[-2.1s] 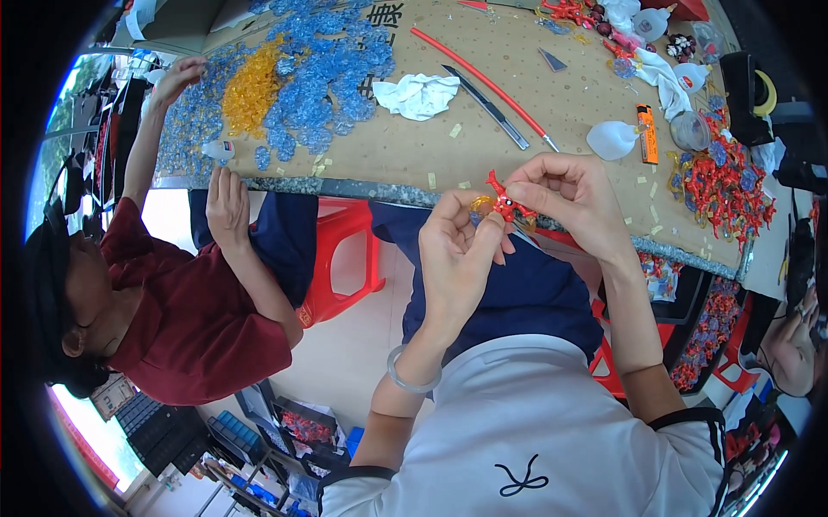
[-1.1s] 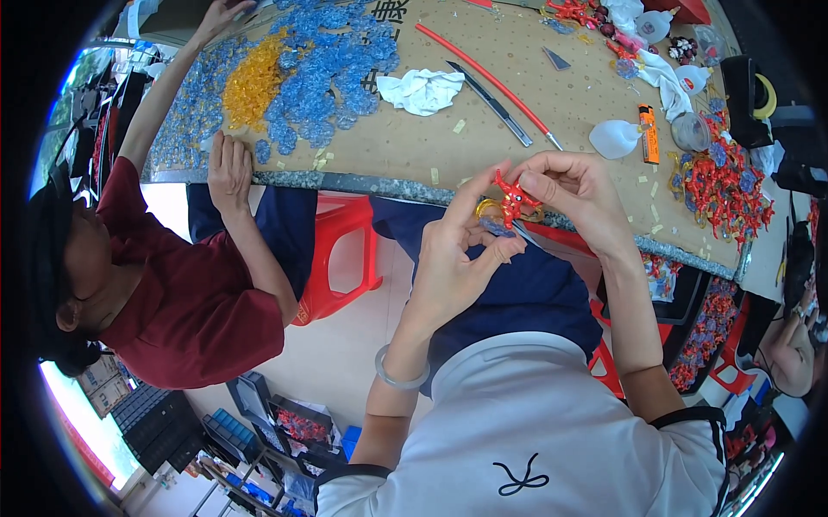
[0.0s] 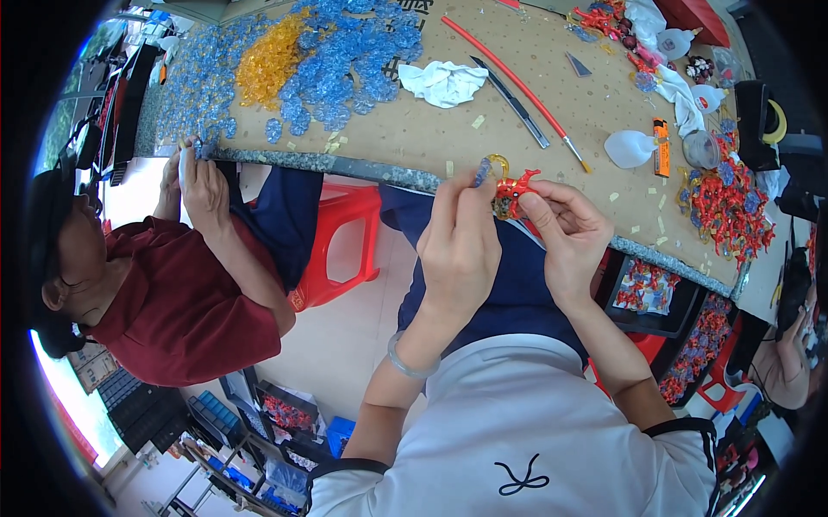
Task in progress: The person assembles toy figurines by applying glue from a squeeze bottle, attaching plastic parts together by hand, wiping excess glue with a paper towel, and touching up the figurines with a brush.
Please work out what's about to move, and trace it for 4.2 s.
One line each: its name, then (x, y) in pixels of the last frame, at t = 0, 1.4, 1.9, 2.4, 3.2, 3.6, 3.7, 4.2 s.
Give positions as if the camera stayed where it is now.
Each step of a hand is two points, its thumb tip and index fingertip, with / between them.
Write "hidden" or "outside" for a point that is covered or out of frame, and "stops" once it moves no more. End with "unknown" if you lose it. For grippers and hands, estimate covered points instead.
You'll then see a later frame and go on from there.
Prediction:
red toy figurine with yellow and blue base: (506, 194) (512, 193) (483, 212) (491, 239) (476, 233) (432, 203) (407, 211) (437, 175)
left hand: (484, 193)/(490, 179) (524, 221)/(503, 185) (505, 241)/(475, 196) (520, 277)/(479, 223) (506, 251)/(468, 220) (462, 222)/(416, 201) (440, 222)/(396, 203) (471, 194)/(425, 165)
right hand: (528, 201)/(529, 181) (526, 217)/(534, 204) (519, 232)/(523, 220) (535, 227)/(540, 208) (522, 194)/(519, 180) (453, 107)/(441, 79) (450, 104)/(442, 78) (470, 99)/(467, 86)

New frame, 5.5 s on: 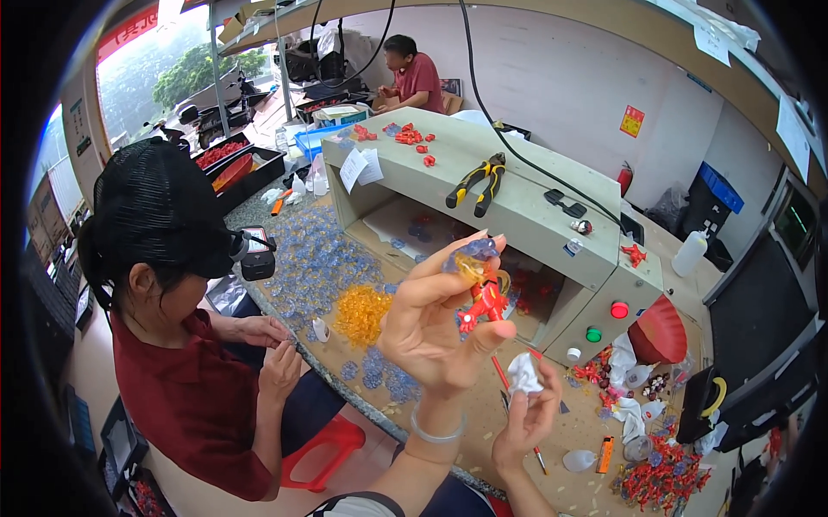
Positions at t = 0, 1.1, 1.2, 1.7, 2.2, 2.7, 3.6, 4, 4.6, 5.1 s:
red toy figurine with yellow and blue base: (483, 287) (466, 258) (466, 262) (595, 319) (584, 312) (572, 311) (567, 313) (562, 303) (557, 309) (557, 308)
crumpled white paper towel: (524, 375) (661, 440) (649, 448) (633, 334) (603, 322) (596, 326) (617, 332) (615, 386) (599, 401) (594, 410)
left hand: (520, 330)/(460, 274) (483, 279)/(433, 240) (499, 289)/(444, 245) (596, 349)/(594, 309) (587, 342)/(583, 302) (574, 338)/(569, 298) (573, 342)/(563, 299) (568, 342)/(557, 290) (559, 358)/(552, 292) (558, 357)/(552, 293)
right hand: (519, 392)/(526, 393) (666, 418)/(735, 342) (669, 429)/(740, 355) (663, 337)/(637, 309) (594, 337)/(606, 315) (581, 337)/(587, 323) (623, 334)/(625, 331) (636, 402)/(668, 329) (596, 434)/(736, 340) (593, 432)/(733, 366)

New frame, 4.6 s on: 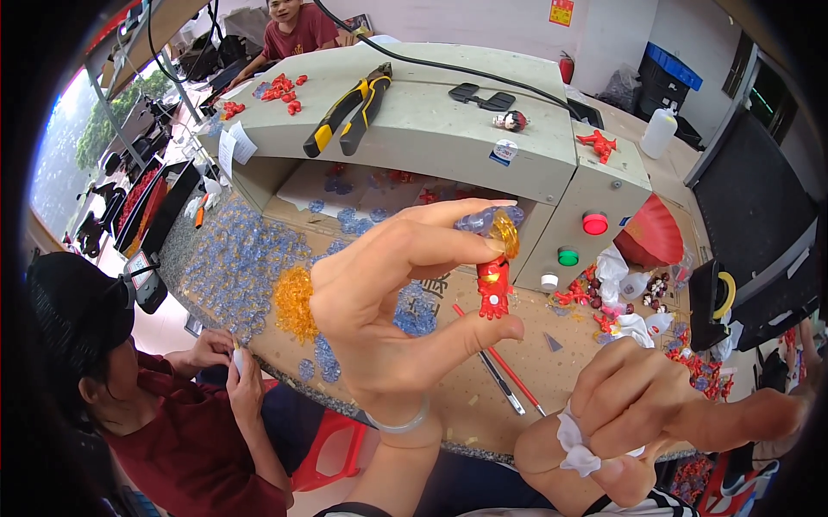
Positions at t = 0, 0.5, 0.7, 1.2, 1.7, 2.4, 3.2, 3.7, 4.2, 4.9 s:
red toy figurine with yellow and blue base: (494, 264) (494, 262) (496, 260) (495, 263) (494, 260) (514, 263) (511, 267) (511, 265) (510, 273) (434, 460)
crumpled white paper towel: (580, 446) (577, 443) (580, 443) (577, 445) (579, 443) (577, 275) (570, 278) (568, 278) (580, 274) (508, 428)
left hand: (517, 337)/(476, 241) (515, 335)/(477, 241) (516, 335)/(481, 240) (509, 334)/(477, 243) (515, 311)/(480, 244) (534, 309)/(502, 247) (527, 316)/(498, 247) (524, 332)/(494, 242) (525, 336)/(491, 247) (447, 476)/(431, 458)
right hand: (583, 470)/(811, 319) (583, 453)/(799, 357) (593, 444)/(803, 354) (596, 456)/(802, 355) (563, 459)/(795, 385) (554, 278)/(560, 221) (547, 280)/(555, 224) (547, 281)/(555, 224) (565, 283)/(573, 227) (504, 446)/(504, 431)

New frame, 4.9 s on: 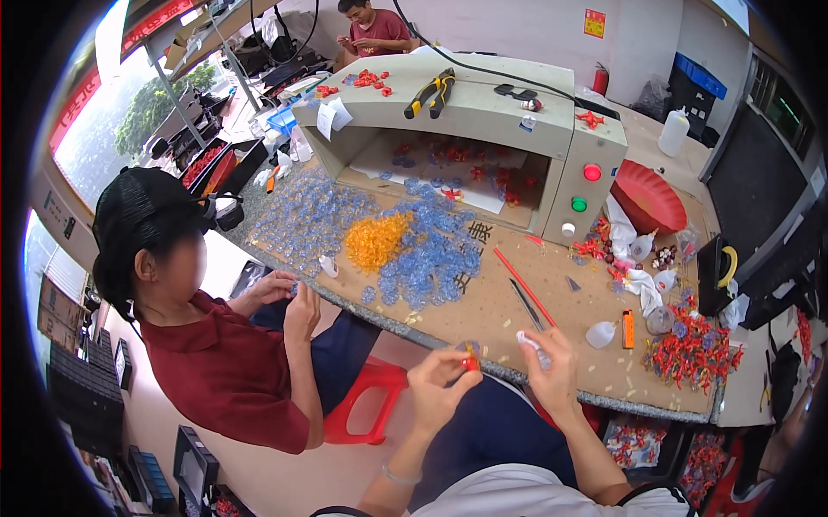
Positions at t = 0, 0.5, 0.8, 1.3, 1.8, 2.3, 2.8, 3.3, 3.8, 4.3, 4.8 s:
red toy figurine with yellow and blue base: (471, 359) (478, 390) (511, 404) (535, 413) (522, 369) (519, 352) (521, 361) (530, 362) (520, 382) (517, 378) (506, 388)
crumpled white paper towel: (533, 346) (492, 306) stops
left hand: (481, 375)/(469, 357) (479, 401)/(473, 386) (510, 416)/(504, 398) (534, 425)/(529, 407) (523, 383)/(512, 363) (529, 369)/(514, 343) (528, 375)/(517, 355) (535, 376)/(527, 356) (526, 399)/(516, 373) (519, 398)/(506, 372) (504, 407)/(497, 381)
right hand: (529, 348)/(529, 334) (527, 339)/(532, 317) (540, 406)/(538, 391) (554, 419)/(553, 406) (536, 378)/(538, 365) (528, 363)/(534, 342) (532, 370)/(532, 354) (542, 362)/(540, 357) (525, 404)/(534, 372) (520, 394)/(529, 373) (510, 401)/(521, 383)

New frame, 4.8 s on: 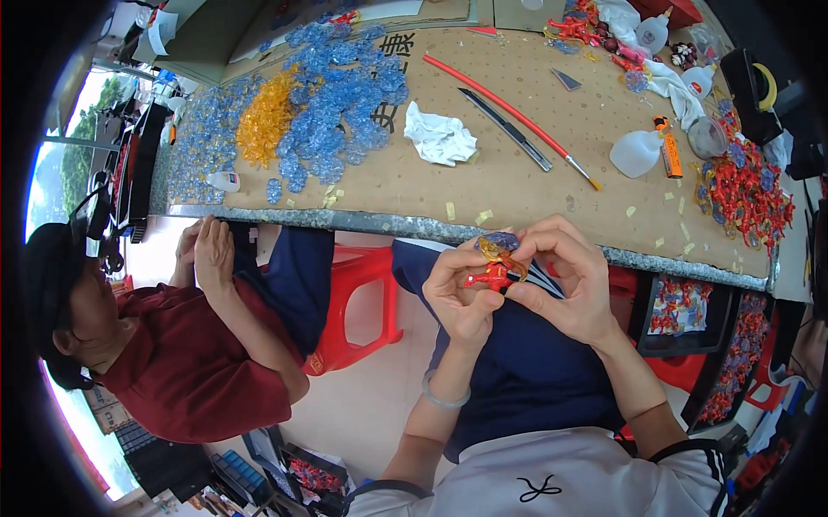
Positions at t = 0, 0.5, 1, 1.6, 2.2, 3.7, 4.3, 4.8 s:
red toy figurine with yellow and blue base: (495, 269) (484, 269) (471, 285) (457, 266) (479, 268) (483, 261) (484, 270) (502, 286)
long red-handled paintbrush: (517, 115) (517, 115) (517, 115) (558, 89) (648, 304) (643, 256) (600, 148) (563, 120)
left hand: (499, 307)/(480, 257) (469, 304)/(466, 253) (444, 320)/(462, 271) (439, 286)/(447, 256) (477, 297)/(464, 261) (458, 270)/(473, 244) (437, 260)/(475, 247) (461, 253)/(515, 268)
right hand: (508, 291)/(520, 255) (502, 294)/(512, 260) (548, 211)/(546, 198) (590, 140)/(581, 129) (554, 292)/(560, 282) (570, 274)/(575, 254) (578, 193)/(573, 167) (523, 271)/(490, 241)

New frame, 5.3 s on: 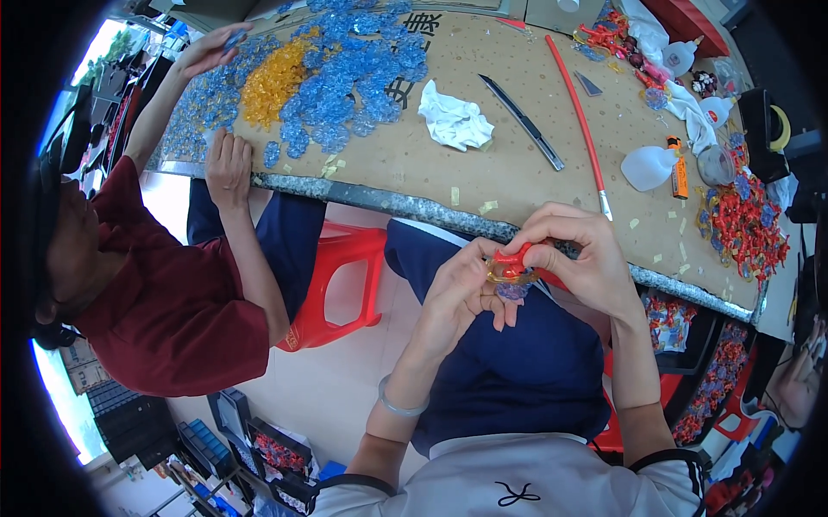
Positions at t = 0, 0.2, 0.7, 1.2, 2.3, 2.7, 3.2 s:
red toy figurine with yellow and blue base: (511, 268) (510, 250) (510, 258) (517, 255) (526, 159) stops
left hand: (471, 251)/(509, 258) (513, 269)/(505, 243) (503, 272)/(497, 261) (510, 266)/(508, 261) (515, 171)/(513, 172) stops
right hand: (524, 258)/(515, 245) (531, 245)/(524, 228) (526, 263)/(526, 245) (541, 254)/(540, 241) (541, 165)/(540, 153) stops

